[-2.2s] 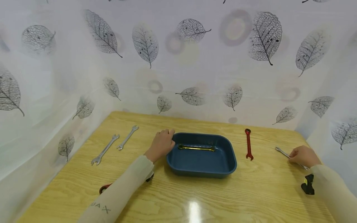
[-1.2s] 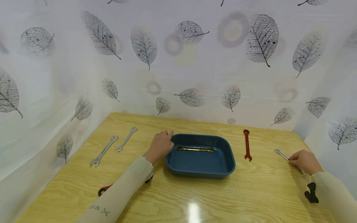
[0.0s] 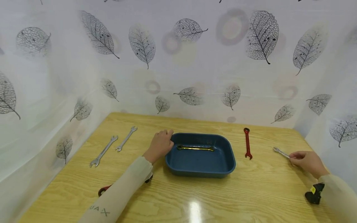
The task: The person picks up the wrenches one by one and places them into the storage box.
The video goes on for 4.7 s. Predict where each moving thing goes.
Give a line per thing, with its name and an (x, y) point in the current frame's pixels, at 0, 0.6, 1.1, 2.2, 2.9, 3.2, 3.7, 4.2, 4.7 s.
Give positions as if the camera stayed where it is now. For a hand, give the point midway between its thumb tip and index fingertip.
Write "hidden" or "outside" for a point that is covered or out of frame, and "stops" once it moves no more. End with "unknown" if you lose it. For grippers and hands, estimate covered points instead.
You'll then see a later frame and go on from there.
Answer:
small silver open-end wrench: (291, 158) (289, 146) (278, 135) (237, 125) (214, 127) (207, 129) (196, 135) (193, 139) (192, 141)
right hand: (290, 159) (289, 148) (279, 137) (238, 127) (215, 129) (207, 131) (197, 136) (192, 140) (191, 143)

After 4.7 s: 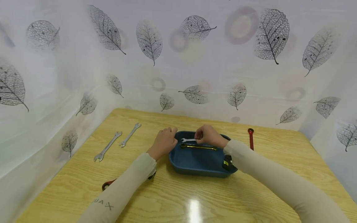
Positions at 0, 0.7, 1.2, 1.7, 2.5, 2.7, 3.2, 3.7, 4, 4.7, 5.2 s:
small silver open-end wrench: (196, 140) (196, 144) (195, 147) (195, 148) stops
right hand: (195, 142) (195, 145) (193, 147) (195, 148) (197, 151) (197, 151) (196, 151) (198, 150) (198, 143) (224, 124) (244, 115)

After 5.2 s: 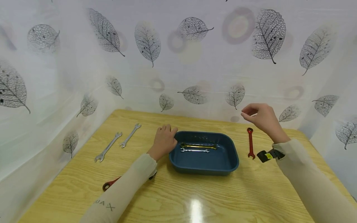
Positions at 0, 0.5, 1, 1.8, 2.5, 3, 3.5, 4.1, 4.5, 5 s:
right hand: (242, 114) (260, 114) (261, 122) (252, 135) (251, 144) stops

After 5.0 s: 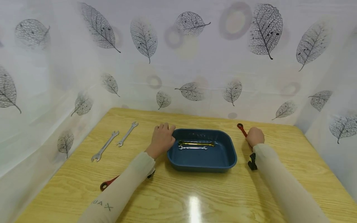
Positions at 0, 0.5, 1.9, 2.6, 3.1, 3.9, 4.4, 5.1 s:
red combination wrench: (248, 138) (246, 137) (246, 137) (250, 136) (253, 133) (260, 126) (264, 122) (269, 112)
right hand: (249, 140) (245, 138) (246, 137) (250, 139) (253, 135) (260, 129) (265, 124) (270, 115)

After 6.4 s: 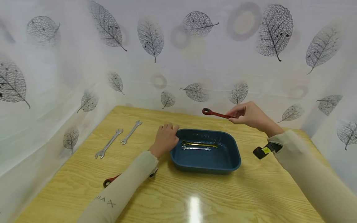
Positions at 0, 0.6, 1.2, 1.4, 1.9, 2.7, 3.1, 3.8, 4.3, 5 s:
red combination wrench: (227, 117) (211, 128) (202, 136) (200, 139) (198, 142) (197, 146) (197, 147) (197, 150) stops
right hand: (228, 119) (213, 130) (205, 138) (203, 140) (200, 144) (197, 147) (196, 149) (196, 152) stops

